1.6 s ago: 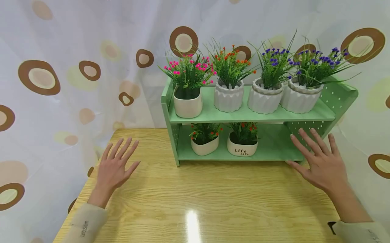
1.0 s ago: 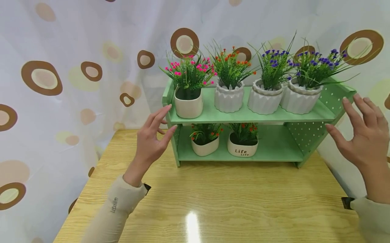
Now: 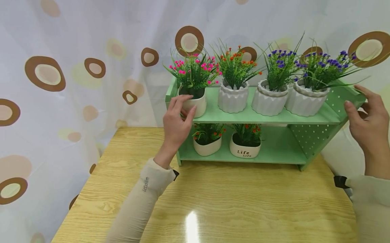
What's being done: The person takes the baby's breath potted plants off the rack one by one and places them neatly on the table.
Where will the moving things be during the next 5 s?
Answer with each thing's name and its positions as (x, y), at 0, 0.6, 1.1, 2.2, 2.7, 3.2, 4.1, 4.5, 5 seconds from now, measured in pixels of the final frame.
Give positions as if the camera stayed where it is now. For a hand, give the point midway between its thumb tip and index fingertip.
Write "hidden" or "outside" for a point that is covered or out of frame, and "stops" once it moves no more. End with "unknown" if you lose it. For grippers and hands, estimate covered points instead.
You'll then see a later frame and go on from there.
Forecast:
pink flowers in a smooth cream pot: (193, 88) (193, 88) (195, 89) (199, 97) (197, 103) (190, 113) (152, 131) (145, 133) (149, 132)
left hand: (199, 102) (200, 102) (202, 104) (203, 114) (201, 121) (193, 133) (159, 149) (153, 149) (156, 145)

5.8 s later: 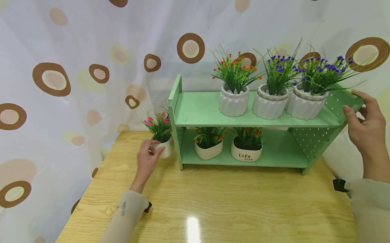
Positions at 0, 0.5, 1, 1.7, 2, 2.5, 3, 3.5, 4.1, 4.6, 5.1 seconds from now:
left hand: (168, 144) (173, 142) (175, 144) (174, 147) (173, 149) (173, 149) (173, 148) (177, 137) (220, 104) (233, 97) (236, 98)

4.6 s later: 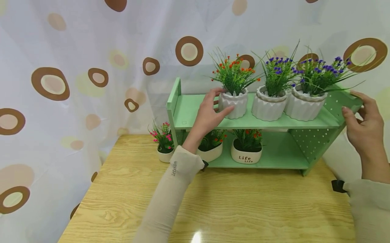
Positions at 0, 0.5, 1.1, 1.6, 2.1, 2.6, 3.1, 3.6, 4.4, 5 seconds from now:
orange flowers in a ribbed white pot: (233, 90) (233, 90) (234, 91) (233, 94) (228, 99) (221, 108) (214, 119) (202, 140) (168, 157) (143, 146)
left hand: (232, 99) (235, 100) (235, 102) (233, 106) (228, 112) (220, 123) (214, 134) (201, 152) (174, 167) (151, 155)

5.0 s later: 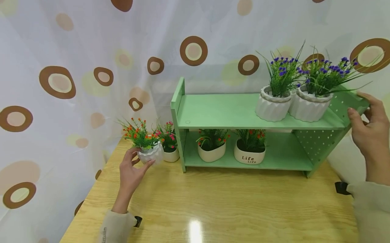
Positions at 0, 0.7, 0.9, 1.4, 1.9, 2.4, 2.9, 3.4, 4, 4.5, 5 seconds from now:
orange flowers in a ribbed white pot: (147, 144) (140, 137) (141, 136) (143, 137) (144, 139) (144, 141) stops
left hand: (154, 154) (148, 144) (148, 143) (151, 143) (152, 144) (151, 147) (151, 149) (150, 150) (150, 149) (144, 136) (169, 114)

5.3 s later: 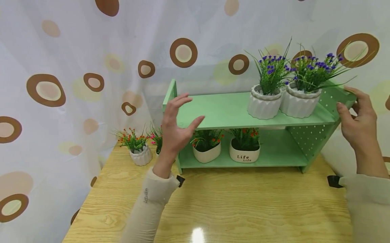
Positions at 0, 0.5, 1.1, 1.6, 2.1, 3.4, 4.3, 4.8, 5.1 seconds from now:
purple flowers in a ribbed white pot: (268, 89) (268, 89) (267, 89) (265, 91) (261, 94) (240, 115) (209, 131) (177, 138) (164, 140)
left hand: (202, 108) (254, 100) (264, 100) (262, 102) (258, 106) (235, 127) (206, 143) (179, 149) (166, 151)

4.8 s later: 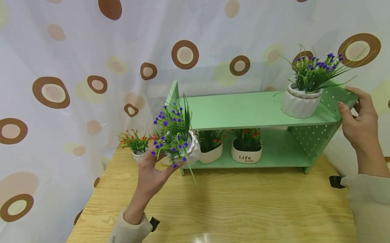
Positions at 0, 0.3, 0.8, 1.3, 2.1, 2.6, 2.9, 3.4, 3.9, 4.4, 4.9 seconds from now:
purple flowers in a ribbed white pot: (179, 139) (166, 141) (152, 146) (150, 155) (156, 163) (158, 167) (160, 169) stops
left hand: (181, 150) (168, 151) (157, 155) (156, 162) (159, 166) (161, 168) (164, 171) (166, 174) (162, 171) (162, 171) (158, 170)

